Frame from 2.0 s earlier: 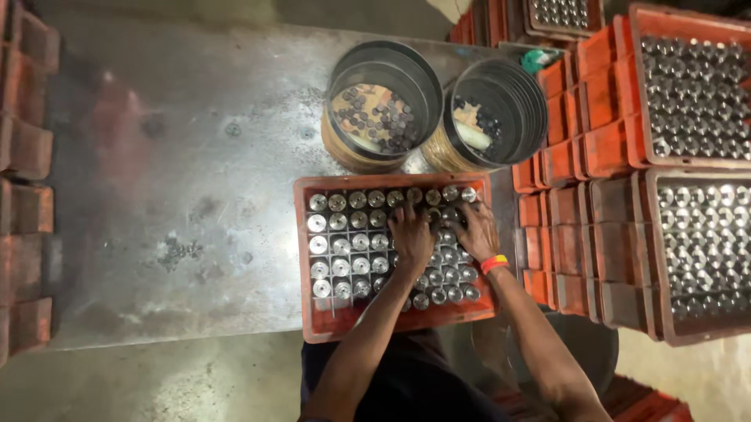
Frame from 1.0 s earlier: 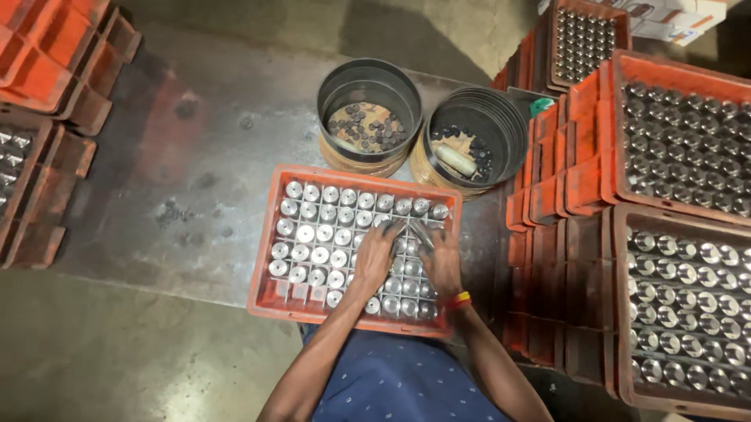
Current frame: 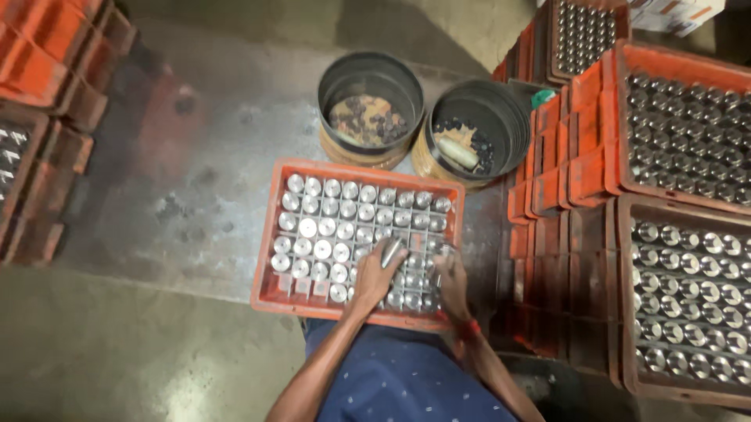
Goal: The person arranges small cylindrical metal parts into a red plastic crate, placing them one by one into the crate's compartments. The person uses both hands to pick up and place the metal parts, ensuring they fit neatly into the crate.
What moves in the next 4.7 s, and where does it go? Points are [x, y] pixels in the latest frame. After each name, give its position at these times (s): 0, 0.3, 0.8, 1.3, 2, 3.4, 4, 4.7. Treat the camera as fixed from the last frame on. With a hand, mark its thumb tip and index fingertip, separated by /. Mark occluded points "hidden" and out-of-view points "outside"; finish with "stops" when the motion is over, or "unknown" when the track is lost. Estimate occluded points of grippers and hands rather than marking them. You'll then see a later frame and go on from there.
shiny metal cylinder: [440, 256] [433, 247] [421, 246] stops
shiny metal cylinder: hidden [413, 284] [413, 284] [413, 284] [429, 284] [425, 283] [425, 279] hidden
shiny metal cylinder: [412, 301] [412, 301] [412, 301] [412, 301] [412, 301] [459, 309] [443, 325] [443, 325]
left hand: [403, 249]/[394, 242] [391, 267]/[401, 246] [399, 267]/[388, 258] [391, 291]/[399, 262] [395, 287]/[387, 278] [389, 280]/[395, 279] [396, 298]/[399, 290] [435, 275]/[429, 261]
right hand: [428, 257]/[438, 247] [435, 257]/[434, 243] [426, 271]/[430, 258] [422, 292]/[422, 268] [434, 290]/[446, 271] [460, 295]/[462, 283] [443, 280]/[444, 269] [428, 296]/[442, 273]

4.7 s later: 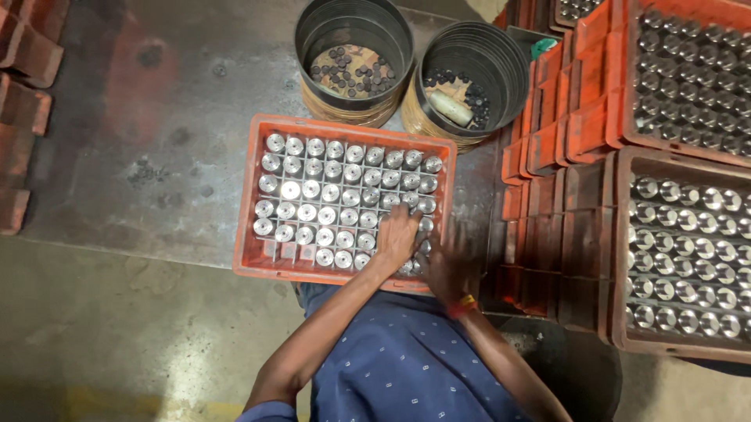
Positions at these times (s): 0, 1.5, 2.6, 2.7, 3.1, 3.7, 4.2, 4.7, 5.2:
handful of small dark caps: hidden hidden hidden hidden hidden [334, 239] [231, 285] [183, 266] [174, 260]
shiny metal cylinder: hidden hidden hidden hidden hidden [435, 186] [445, 176] [443, 196] [417, 191]
left hand: [422, 231]/[417, 216] [416, 245]/[436, 223] [436, 201]/[423, 190] [435, 186]/[427, 179] [431, 217]/[430, 199] [343, 225]/[342, 219] [238, 270]/[238, 263] [193, 252]/[195, 245] [185, 245]/[187, 239]
right hand: [414, 253]/[430, 229] [423, 273]/[409, 256] [436, 266]/[429, 254] [440, 259]/[434, 244] [454, 215]/[454, 204] [426, 177]/[444, 148] [435, 186]/[448, 166] [428, 193]/[440, 202] [410, 199]/[427, 185]

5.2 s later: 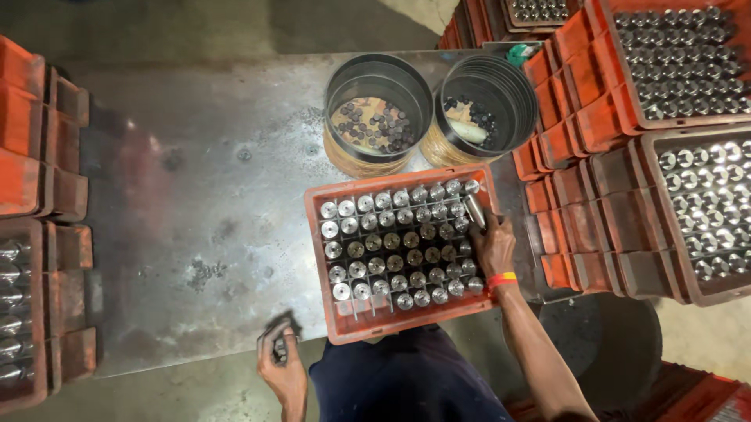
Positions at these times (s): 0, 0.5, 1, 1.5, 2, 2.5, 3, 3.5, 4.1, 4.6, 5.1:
pale plastic cylinder: [367, 150] [367, 150] hidden hidden hidden [362, 130] [372, 125] stops
handful of small dark caps: [280, 348] [283, 309] hidden hidden hidden hidden hidden hidden hidden hidden hidden
handful of small dark caps: hidden hidden hidden hidden hidden hidden hidden hidden [399, 126] [375, 257] hidden
left hand: [285, 330]/[284, 323] [294, 294]/[286, 288] [332, 242]/[319, 250] [336, 242]/[306, 243] [328, 236]/[308, 246] [327, 237]/[306, 251] [328, 236]/[312, 251] [328, 235]/[312, 251] [328, 235]/[311, 244] [338, 264]/[353, 263] [341, 272]/[354, 264]
right hand: [470, 221]/[484, 204] [476, 220]/[484, 207] [392, 181]/[403, 159] [356, 143]/[352, 121] [375, 146]/[366, 128] [367, 133]/[353, 121] [370, 166]/[363, 153] [368, 171]/[364, 169] [386, 90]/[382, 105] [374, 234]/[372, 249] [341, 286]/[343, 278]

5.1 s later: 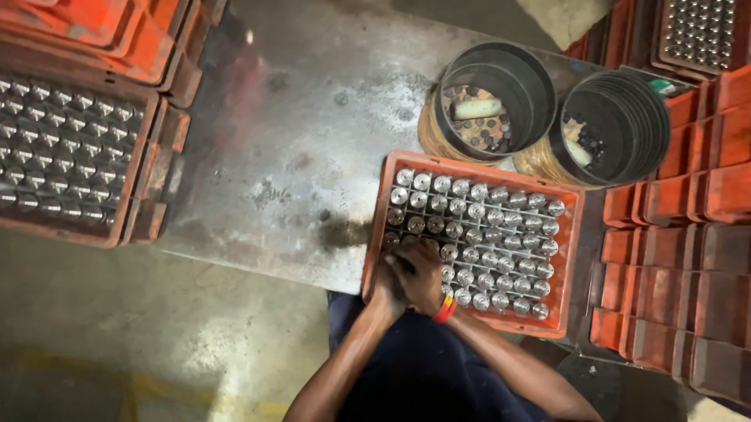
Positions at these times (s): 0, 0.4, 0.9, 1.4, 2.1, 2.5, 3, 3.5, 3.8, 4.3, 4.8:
handful of small dark caps: hidden [358, 276] [359, 278] [360, 275] hidden hidden [357, 264] [364, 264] [386, 275] [367, 266] [373, 258]
left hand: [391, 242]/[407, 240] [345, 255]/[353, 250] [349, 252]/[360, 258] [349, 253]/[366, 254] [388, 249]/[398, 252] [384, 244]/[391, 245] [348, 245]/[348, 233] [355, 238]/[361, 240] [389, 245]/[395, 255] [360, 236]/[368, 242] [372, 226]/[374, 220]
right hand: [391, 253]/[395, 246] [403, 257]/[407, 242] [383, 251]/[388, 239] [397, 243]/[396, 232] [391, 262]/[389, 253] [390, 263]/[391, 254] [404, 217]/[408, 206] [398, 208]/[398, 203] [390, 246]/[389, 232] [392, 184]/[392, 180] [400, 200]/[402, 194]

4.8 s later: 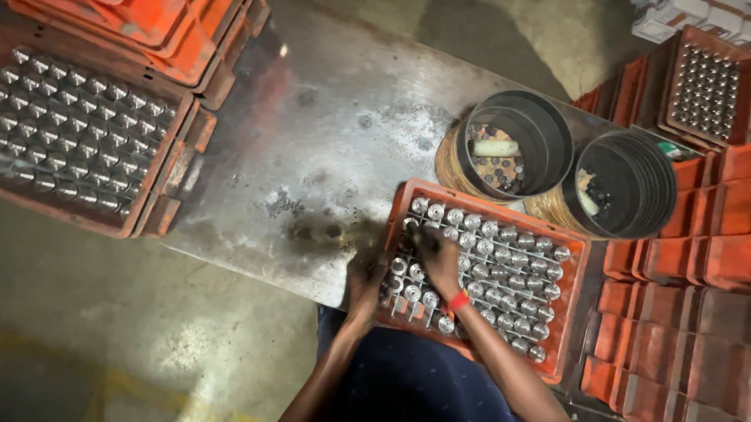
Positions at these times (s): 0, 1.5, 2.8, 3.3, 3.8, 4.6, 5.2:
handful of small dark caps: [384, 287] [365, 285] [398, 320] [387, 312] [380, 312] [378, 302] [387, 291]
left hand: [387, 256]/[388, 250] [358, 263]/[367, 257] [391, 291]/[397, 294] [383, 280]/[392, 285] [379, 278]/[386, 287] [374, 268]/[383, 272] [383, 270]/[398, 271]
right hand: [415, 233]/[417, 227] [418, 248]/[407, 221] [401, 309]/[404, 292] [426, 276]/[433, 266] [418, 267]/[421, 262] [431, 249]/[428, 240] [432, 246]/[437, 235]

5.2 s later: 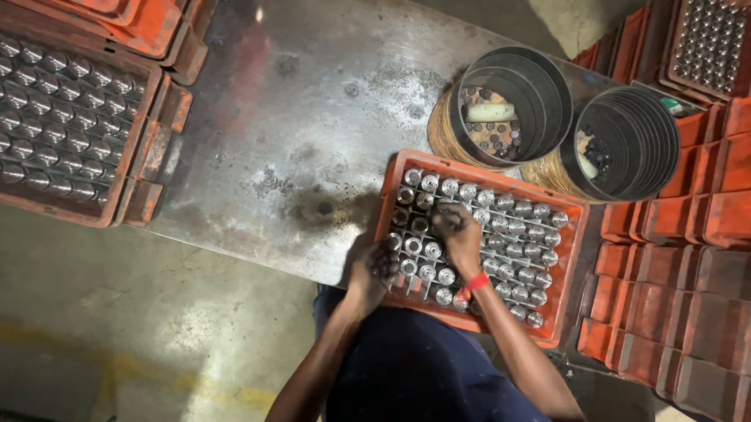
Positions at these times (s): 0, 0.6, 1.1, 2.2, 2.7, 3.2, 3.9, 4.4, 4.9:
handful of small dark caps: [384, 264] [391, 272] [377, 264] [396, 291] [405, 299] [397, 290] [387, 284] [403, 280] [395, 278]
left hand: [378, 243]/[394, 242] [379, 237]/[392, 252] [370, 234]/[384, 242] [392, 267]/[398, 275] [404, 274]/[412, 272] [395, 262]/[406, 268] [383, 263]/[394, 258] [406, 255]/[409, 257] [389, 242]/[398, 250]
right hand: [428, 216]/[433, 204] [410, 228]/[410, 217] [435, 187]/[435, 182] [428, 276]/[435, 269] [423, 281]/[424, 270] [432, 245]/[431, 239] [443, 220]/[448, 215] [422, 251]/[418, 240] [445, 193]/[448, 189]

